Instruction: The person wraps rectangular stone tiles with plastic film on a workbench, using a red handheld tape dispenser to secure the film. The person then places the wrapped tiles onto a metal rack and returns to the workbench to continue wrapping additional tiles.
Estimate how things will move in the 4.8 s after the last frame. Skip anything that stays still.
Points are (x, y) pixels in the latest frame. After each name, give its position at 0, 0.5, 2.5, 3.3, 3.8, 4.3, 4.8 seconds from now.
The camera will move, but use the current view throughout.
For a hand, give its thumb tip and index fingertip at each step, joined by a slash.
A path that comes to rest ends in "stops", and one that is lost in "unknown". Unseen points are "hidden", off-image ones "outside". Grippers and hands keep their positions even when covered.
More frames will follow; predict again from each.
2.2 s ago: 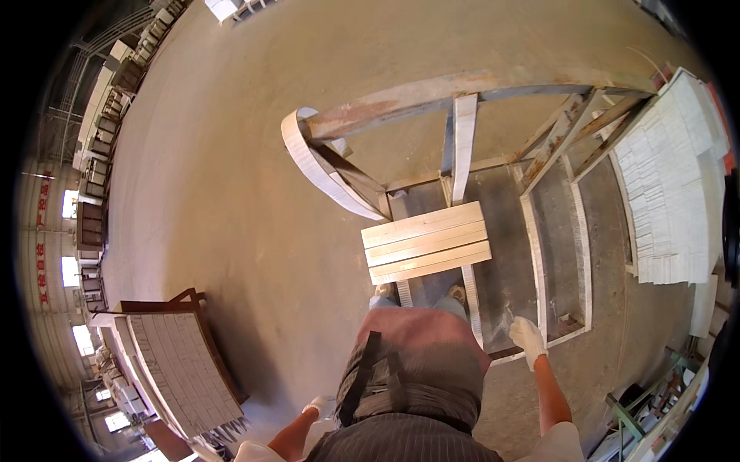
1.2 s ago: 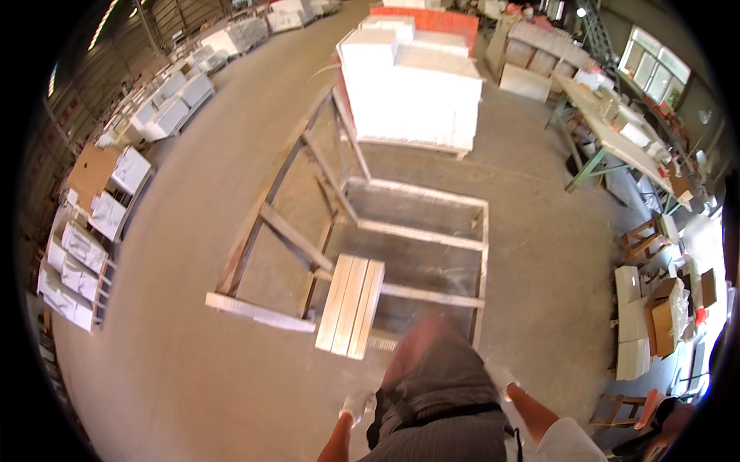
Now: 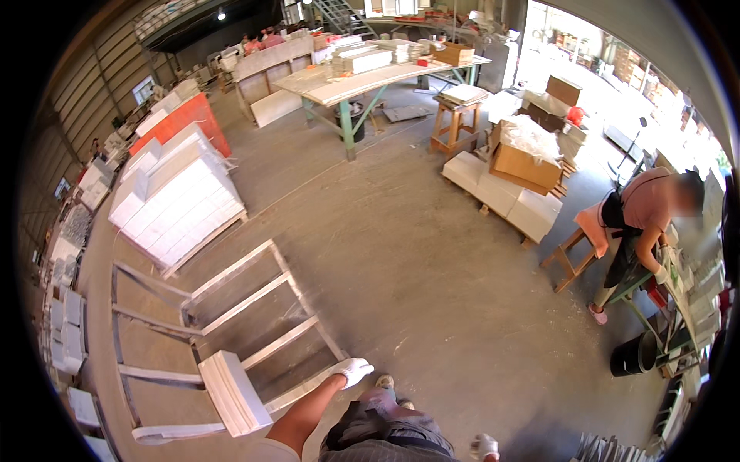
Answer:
left hand: (373, 369)/(367, 371) (315, 343)/(311, 348) (375, 154)/(372, 157) (400, 78)/(400, 82) (378, 79)/(378, 83) (354, 64)/(349, 66) (354, 65)/(350, 68)
right hand: (474, 431)/(472, 433) (466, 346)/(462, 351) (447, 159)/(448, 163) (423, 87)/(422, 91) (405, 66)/(405, 70) (392, 58)/(393, 58) (392, 58)/(393, 58)

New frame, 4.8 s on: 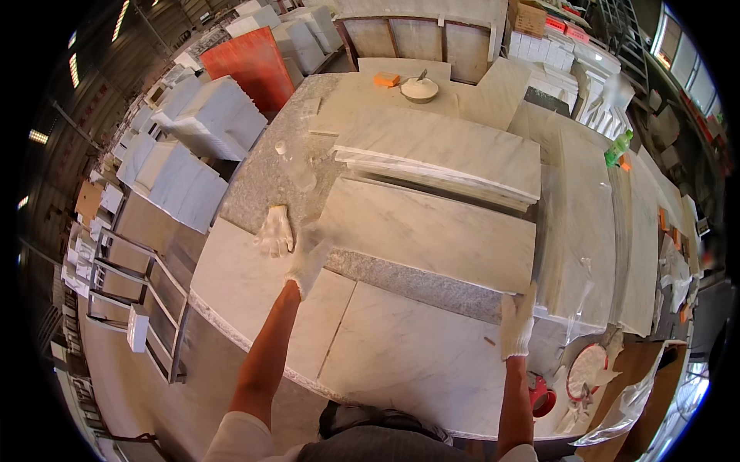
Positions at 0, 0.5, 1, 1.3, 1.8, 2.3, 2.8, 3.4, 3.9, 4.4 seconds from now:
rectangular white marble tile: (428, 233) (425, 237) (406, 284) (377, 363) (400, 362) (395, 366) (399, 370) (407, 358) (411, 378) (411, 378)
clear plastic film sheet: (578, 237) (578, 237) (578, 237) (578, 237) (578, 237) (578, 237) (578, 237) (590, 251) (563, 285) (515, 311)
left hand: (328, 241)/(321, 235) (330, 231)/(332, 244) (285, 279)/(304, 272) (274, 350)/(289, 343) (318, 345)/(319, 351) (397, 385)/(404, 365) (336, 324)/(333, 301) (330, 319)/(327, 300) (471, 348)/(480, 322) (469, 306)/(473, 299)
right hand: (506, 298)/(530, 284) (523, 281)/(520, 285) (512, 334)/(511, 337) (466, 412)/(465, 412) (475, 407)/(475, 407) (469, 397)/(487, 386) (473, 391)/(497, 381) (561, 320)/(594, 312) (526, 359)/(536, 357) (480, 375)/(488, 369)

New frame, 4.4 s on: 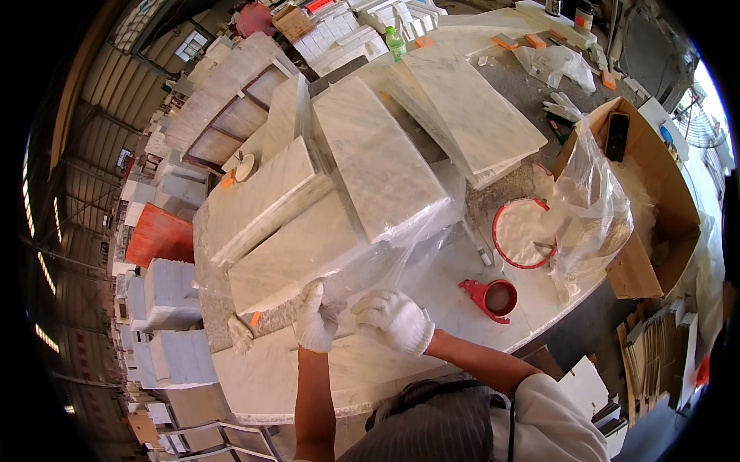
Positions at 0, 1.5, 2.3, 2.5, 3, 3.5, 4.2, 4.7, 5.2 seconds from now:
clear plastic film sheet: (376, 256) (328, 363) (334, 343) (306, 325) (359, 367) (352, 369) (382, 378) (385, 360) (404, 396)
left hand: (318, 287)/(320, 279) (403, 378)/(400, 372) (310, 359)/(308, 356) (282, 374)/(275, 374) (372, 416)/(364, 409) (353, 373)/(341, 358) (399, 344)/(400, 341) (399, 345)/(400, 342) (421, 375)/(421, 375)
right hand: (361, 328)/(362, 320) (423, 361)/(423, 338) (358, 284)/(359, 286) (367, 281)/(371, 283) (435, 324)/(436, 336) (436, 351)/(433, 342) (432, 396)/(432, 389) (478, 417)/(487, 410) (471, 415)/(478, 410)

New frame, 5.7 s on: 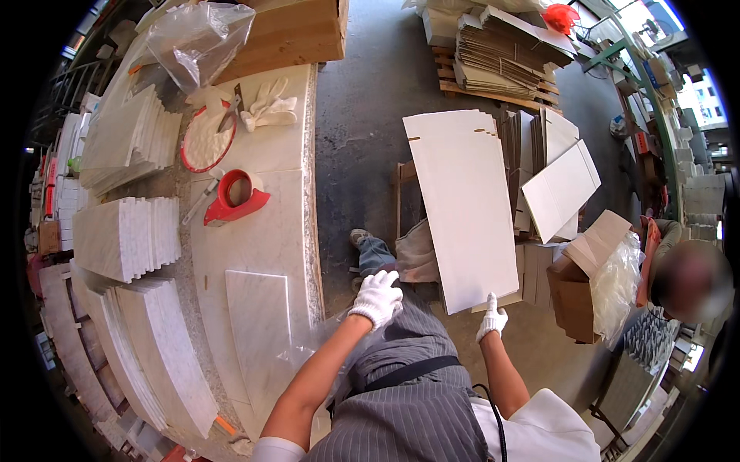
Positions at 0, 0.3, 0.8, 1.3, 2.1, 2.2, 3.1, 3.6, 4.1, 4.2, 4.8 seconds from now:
clear plastic film sheet: (324, 341) (366, 324) (344, 325) (323, 390) (246, 347) (233, 357) (245, 326) (236, 300) (227, 313) (231, 311) (237, 429)
off-white cloth rag: (416, 252) (420, 254) (422, 267) (314, 329) (267, 305) (269, 288) (263, 339) (264, 325) (285, 335) (285, 333) (299, 398)
flattened white cardboard box: (465, 208) (469, 207) (474, 203) (460, 202) (421, 212) stops
left hand: (399, 305)/(397, 301) (418, 288)/(416, 284) (404, 315)/(401, 313) (328, 360)/(331, 359) (208, 280)/(214, 278) (222, 264)/(228, 262) (301, 339)/(285, 337) (310, 343)/(291, 342) (294, 354)/(285, 350) (291, 356)/(284, 350) (204, 419)/(202, 412)
right hand: (492, 292)/(493, 302) (499, 284)/(486, 288) (521, 268)/(507, 267) (475, 263)/(492, 247) (274, 334)/(259, 329) (270, 333)/(261, 326) (261, 337)/(252, 334) (237, 329)/(229, 329) (283, 321)/(252, 330) (279, 317)/(247, 325) (286, 383)/(294, 379)

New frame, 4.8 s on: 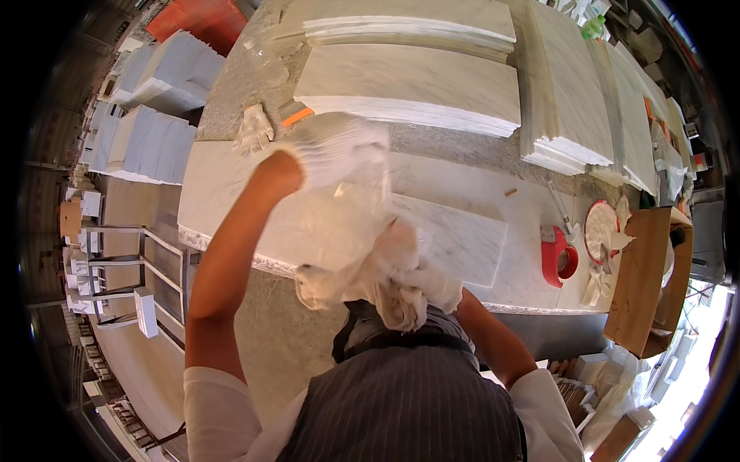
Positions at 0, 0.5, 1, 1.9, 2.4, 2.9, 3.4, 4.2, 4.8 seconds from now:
clear plastic film sheet: (353, 202) (393, 196) (400, 219) (397, 212) (388, 217) (298, 193) (309, 210) (359, 222) (367, 226)
off-white cloth rag: (376, 277) (411, 264) (520, 260) (451, 256) (457, 274) (443, 272) (488, 265) (444, 170) (404, 155)
left hand: (374, 157)/(377, 150) (375, 208)/(380, 197) (409, 226)/(402, 197) (403, 238)/(411, 216) (334, 193)/(333, 193) (345, 191)/(339, 175) (372, 210)/(368, 196) (418, 278)/(417, 274) (422, 298)/(425, 292)
right hand: (397, 269)/(390, 267) (437, 258)/(425, 256) (537, 265)/(538, 252) (433, 280)/(422, 258) (443, 287)/(450, 277) (429, 296)/(434, 276) (491, 261)/(497, 240) (444, 179)/(449, 166) (392, 173)/(389, 161)

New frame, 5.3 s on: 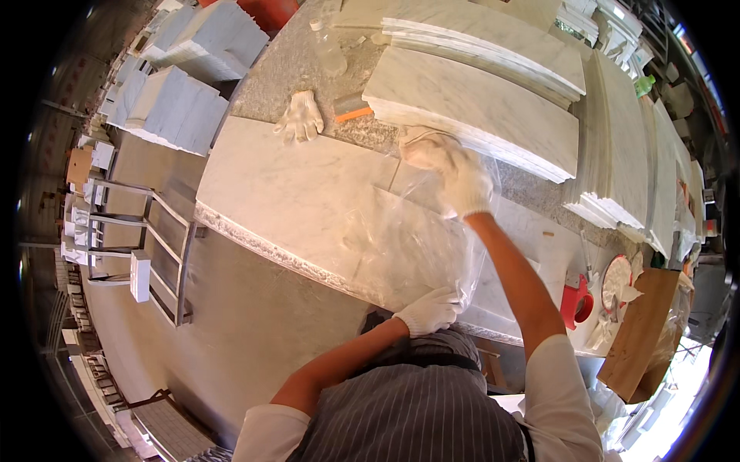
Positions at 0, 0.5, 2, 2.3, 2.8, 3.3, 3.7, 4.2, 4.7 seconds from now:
clear plastic film sheet: (419, 237) (409, 241) (325, 266) (331, 277) (316, 253) (359, 252) (324, 258) (326, 250) (336, 256)
off-white cloth rag: (430, 156) (417, 146) (326, 259) (352, 183) (313, 133) stops
left hand: (450, 326)/(450, 321) (454, 325)/(453, 320) (373, 294)/(378, 294) (327, 332)/(335, 327) (410, 301)/(415, 294) (398, 279)/(397, 274) (301, 243)/(309, 234) (398, 247)/(408, 241) (412, 280)/(416, 278)
right hand: (439, 174)/(438, 158) (435, 160)/(436, 152) (372, 261)/(359, 249) (361, 191)/(369, 159) (422, 297)/(430, 250) (466, 311)/(480, 290) (416, 313)/(423, 281) (384, 312)/(378, 279) (433, 274)/(421, 255)

